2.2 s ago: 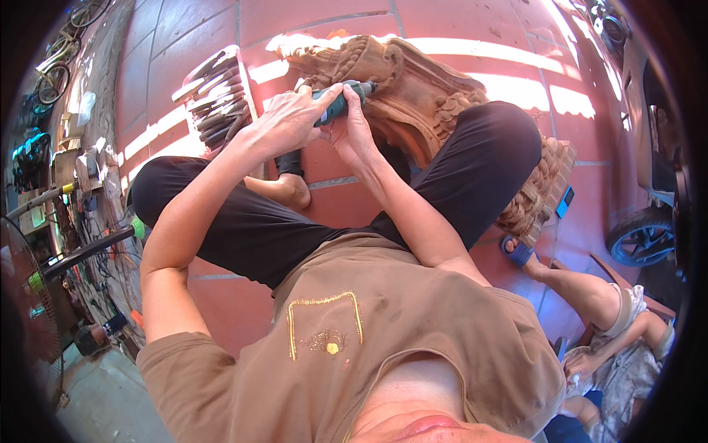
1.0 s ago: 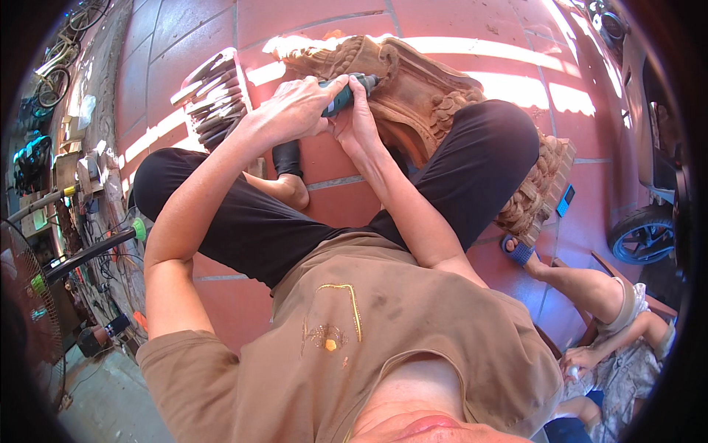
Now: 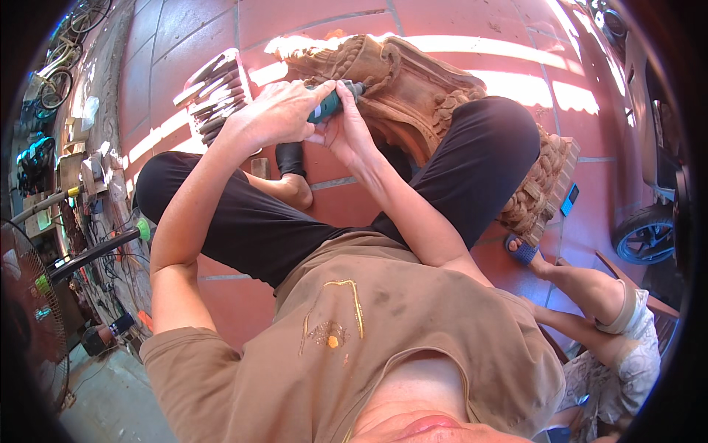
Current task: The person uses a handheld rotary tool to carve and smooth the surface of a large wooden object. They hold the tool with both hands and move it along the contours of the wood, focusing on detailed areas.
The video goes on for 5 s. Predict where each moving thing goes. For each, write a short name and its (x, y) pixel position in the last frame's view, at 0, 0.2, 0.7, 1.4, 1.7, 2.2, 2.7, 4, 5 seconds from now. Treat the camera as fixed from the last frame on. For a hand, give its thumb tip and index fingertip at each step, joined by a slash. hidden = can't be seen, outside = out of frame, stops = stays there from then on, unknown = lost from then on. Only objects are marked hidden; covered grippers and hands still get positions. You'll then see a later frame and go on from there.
teal rotary tool: (329, 103) (326, 101) (321, 101) (310, 102) (307, 103) (308, 101) stops
left hand: (312, 131)/(332, 83) (302, 124)/(327, 80) (294, 125)/(320, 79) (296, 133)/(307, 81) (300, 134)/(301, 83) (305, 133)/(301, 80) (295, 127)/(302, 77) (294, 123)/(301, 81) (297, 124)/(297, 87)
right hand: (342, 83)/(317, 90) (340, 81)/(315, 86) (333, 83)/(309, 88) (319, 85)/(300, 92) stops

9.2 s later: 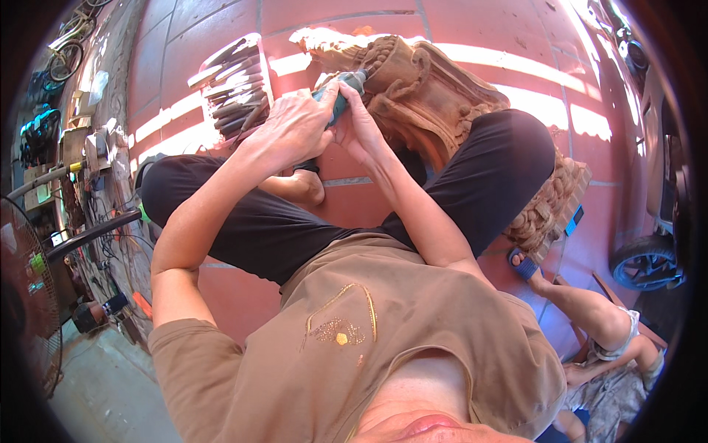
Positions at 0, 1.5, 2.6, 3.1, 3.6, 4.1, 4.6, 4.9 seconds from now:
teal rotary tool: (338, 100) (337, 91) (340, 89) stops
left hand: (324, 127)/(325, 87) (325, 127)/(339, 82) stops

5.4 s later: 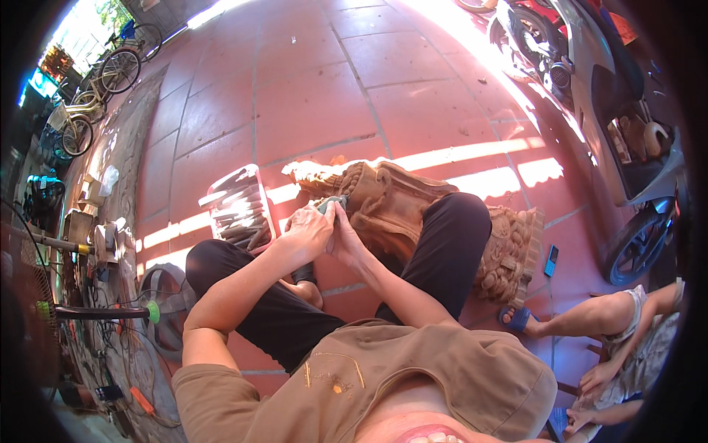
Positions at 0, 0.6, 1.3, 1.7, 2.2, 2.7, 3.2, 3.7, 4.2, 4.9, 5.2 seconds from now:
left hand: (318, 241)/(325, 204) (318, 240)/(325, 202) (309, 245)/(321, 205) (309, 241)/(323, 204) (316, 244)/(321, 213) (319, 240)/(326, 201) (318, 237)/(329, 199) (319, 241)/(327, 202) (311, 244)/(321, 209) (320, 227)/(331, 190) (322, 230)/(333, 193)

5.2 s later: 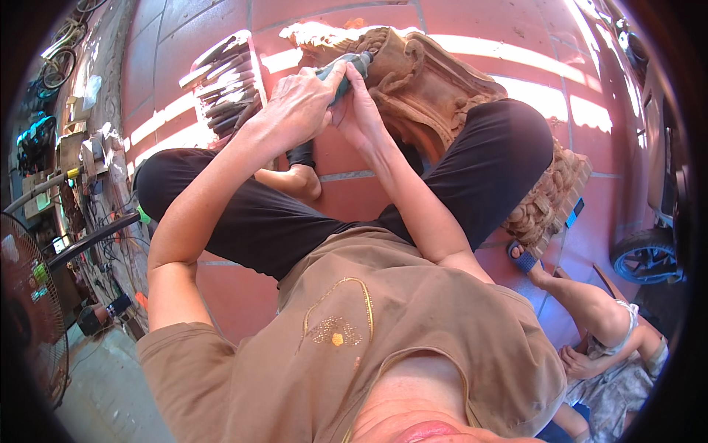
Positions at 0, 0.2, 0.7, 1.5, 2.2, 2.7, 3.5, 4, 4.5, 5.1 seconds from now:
teal rotary tool: (342, 81) (342, 81) (342, 81) (331, 92) (323, 92) (339, 80) (317, 107) (313, 109) stops
left hand: (322, 110)/(342, 62) (322, 111)/(341, 64) (323, 115)/(338, 66) (314, 121)/(329, 71) (305, 120)/(323, 68) (323, 118)/(334, 65) (295, 147)/(315, 90) (291, 148)/(306, 92) stops
right hand: (352, 65)/(328, 69) (353, 66)/(328, 69) (352, 66)/(330, 71) (344, 74)/(321, 80) (335, 77)/(314, 81) (347, 71)/(323, 71) (327, 90)/(307, 93) (319, 94)/(300, 98) stops

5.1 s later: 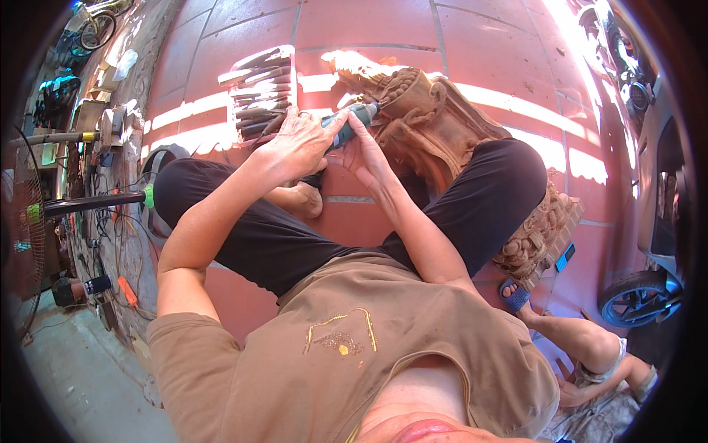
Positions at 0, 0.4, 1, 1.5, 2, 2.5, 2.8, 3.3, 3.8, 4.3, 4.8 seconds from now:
teal rotary tool: (344, 126) (345, 127) (350, 125) (351, 122) (354, 120) (357, 118) (359, 117) (359, 118) (360, 118) (351, 127) (351, 121)
left hand: (318, 157)/(342, 110) (320, 159)/(343, 112) (322, 151)/(348, 107) (329, 152)/(351, 103) (342, 145)/(355, 96) (347, 140)/(359, 95) (348, 140)/(360, 95) (342, 140)/(359, 96) (339, 139)/(358, 95) (332, 147)/(355, 101) (334, 142)/(352, 98)
right hand: (353, 114)/(332, 117) (354, 115)/(334, 117) (359, 113)/(339, 113) (361, 110)/(339, 112) (361, 106)/(343, 110) (367, 105)/(349, 107) (370, 105)/(351, 107) (369, 106)/(349, 106) (369, 105)/(350, 107) (361, 111)/(342, 113) (359, 108)/(341, 110)

